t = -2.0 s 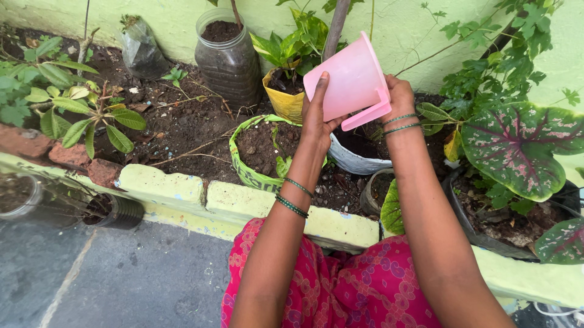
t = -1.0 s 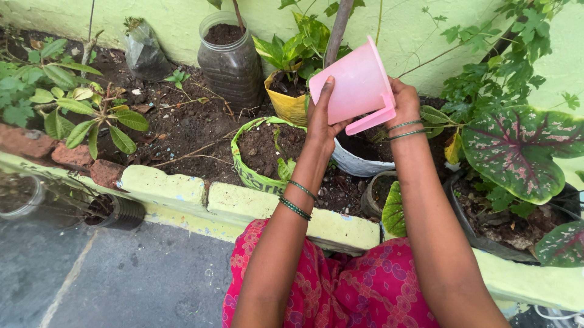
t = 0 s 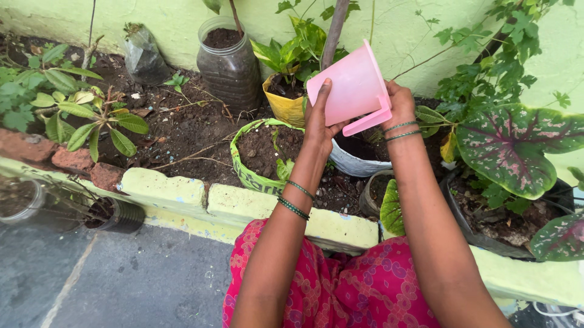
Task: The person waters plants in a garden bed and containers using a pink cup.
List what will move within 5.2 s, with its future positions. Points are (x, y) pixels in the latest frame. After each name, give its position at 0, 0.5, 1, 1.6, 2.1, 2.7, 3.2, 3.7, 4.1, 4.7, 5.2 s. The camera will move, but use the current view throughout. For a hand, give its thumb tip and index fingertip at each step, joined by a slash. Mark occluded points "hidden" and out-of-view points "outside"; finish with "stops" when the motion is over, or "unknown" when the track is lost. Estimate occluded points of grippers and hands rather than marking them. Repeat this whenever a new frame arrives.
pink plastic mug: (350, 87) (359, 90) (370, 94) (378, 97) (381, 98) (386, 97) (393, 97) stops
left hand: (328, 82)/(330, 86) (335, 85)/(338, 89) (345, 89)/(351, 92) (354, 91)/(356, 94) (356, 92)/(363, 96) (362, 93)/(366, 95) (372, 94)/(369, 94) stops
right hand: (392, 81)/(377, 80) (398, 85)/(384, 84) (408, 89)/(395, 86) (418, 93)/(404, 89) (423, 92)/(405, 88) (426, 91)/(410, 88) (436, 89)/(419, 88) (442, 87)/(422, 86) (437, 90)/(421, 90) (432, 94)/(416, 93) (434, 95)/(419, 93)

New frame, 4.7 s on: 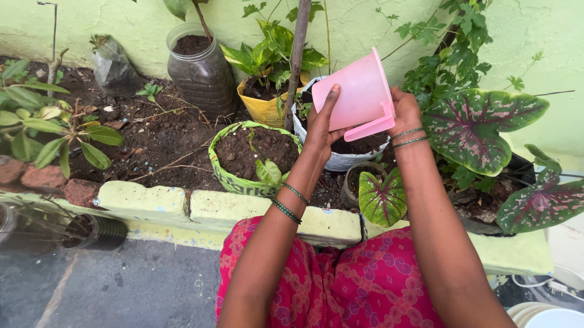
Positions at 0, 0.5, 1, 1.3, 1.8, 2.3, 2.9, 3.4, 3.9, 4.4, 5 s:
pink plastic mug: (356, 93) (357, 93) (349, 91) (342, 88) (338, 84) (329, 84) (324, 83) stops
left hand: (336, 89)/(336, 93) (336, 89)/(337, 92) (329, 87)/(329, 90) (321, 86)/(324, 89) (318, 82)/(322, 85) (308, 82)/(314, 86) (303, 80)/(302, 84) stops
right hand: (395, 87)/(381, 87) (397, 88)/(383, 87) (394, 83)/(375, 81) (387, 81)/(368, 78) (382, 77)/(365, 75) (373, 77)/(357, 75) (367, 76)/(355, 77) (362, 74)/(350, 74) stops

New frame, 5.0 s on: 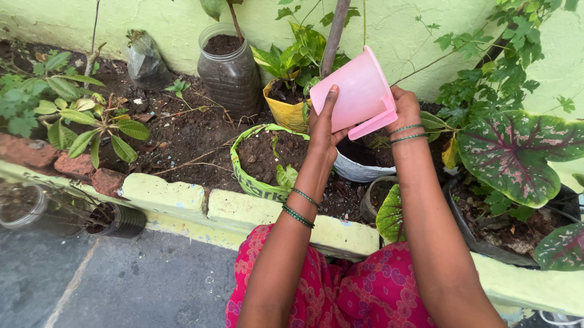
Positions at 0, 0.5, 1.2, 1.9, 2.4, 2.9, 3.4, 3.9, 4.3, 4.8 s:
pink plastic mug: (355, 92) (356, 93) (355, 92) (365, 96) (383, 106) (394, 111) (395, 111) (397, 113) (406, 119) (408, 143)
left hand: (334, 90)/(335, 94) (335, 90)/(336, 93) (335, 89)/(335, 93) (346, 94)/(347, 97) (362, 103)/(359, 102) (372, 107)/(371, 106) (374, 107)/(373, 108) (376, 109)/(375, 110) (382, 115)/(378, 112) (384, 137)/(384, 137)
right hand: (394, 86)/(380, 84) (392, 88)/(379, 86) (393, 87)/(380, 84) (404, 92)/(390, 89) (419, 99)/(406, 96) (429, 106)/(417, 102) (430, 107)/(418, 103) (432, 108)/(420, 104) (444, 108)/(428, 103) (446, 131)/(428, 123)

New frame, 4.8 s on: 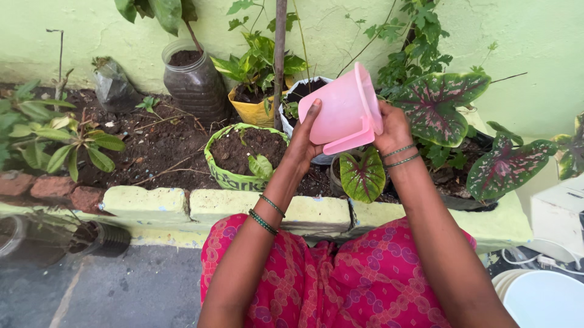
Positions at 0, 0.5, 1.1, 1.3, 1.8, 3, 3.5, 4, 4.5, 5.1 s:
pink plastic mug: (341, 109) (341, 120) (340, 121) (341, 123) (343, 124) (336, 117) (323, 102) (317, 90) (307, 79) (295, 83)
left hand: (317, 103)/(324, 111) (318, 113)/(325, 119) (319, 114)/(324, 124) (320, 115)/(325, 125) (322, 115)/(327, 126) (316, 108)/(320, 117) (300, 99)/(312, 108) (293, 90)/(307, 98) (282, 82)/(295, 85) (272, 84)/(281, 88)
right hand: (379, 103)/(364, 99) (377, 114)/(365, 113) (375, 120)/(364, 120) (377, 122)/(365, 121) (380, 121)/(366, 122) (376, 114)/(362, 115) (368, 94)/(352, 94) (360, 78)/(344, 79) (354, 59)/(338, 60) (340, 65)/(325, 68)

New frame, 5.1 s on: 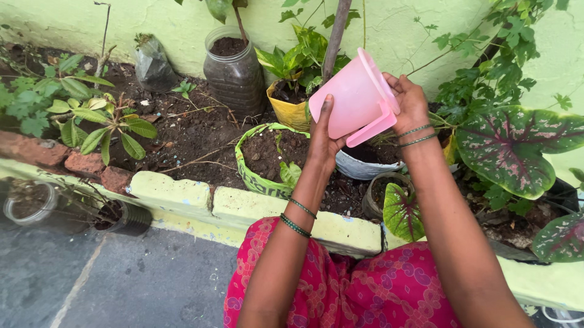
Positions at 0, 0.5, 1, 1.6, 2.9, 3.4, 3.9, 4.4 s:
pink plastic mug: (354, 97) (352, 98) (369, 90) (397, 71) stops
left hand: (330, 98)/(335, 99) (327, 100)/(332, 101) (344, 95)/(346, 94) (375, 79)/(367, 77) (379, 81)/(355, 77) stops
right hand: (403, 77)/(384, 78) (401, 78)/(381, 80) (420, 69)/(400, 70) (441, 52)/(416, 51) (430, 65)/(410, 63) stops

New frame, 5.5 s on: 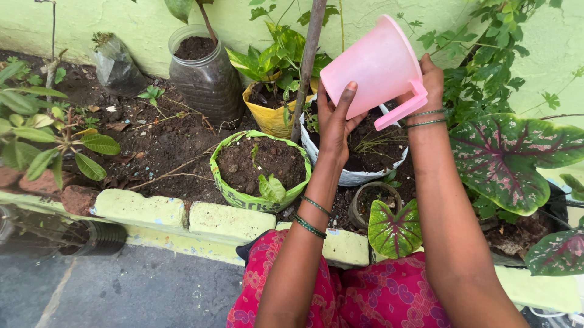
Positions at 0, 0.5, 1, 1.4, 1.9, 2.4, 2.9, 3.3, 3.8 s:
right hand: (426, 53)/(401, 49) (421, 53)/(393, 50) (409, 55)/(392, 48) (408, 58)/(392, 48) (411, 61)/(396, 51) (415, 63)/(399, 54) (428, 48)/(391, 44) stops

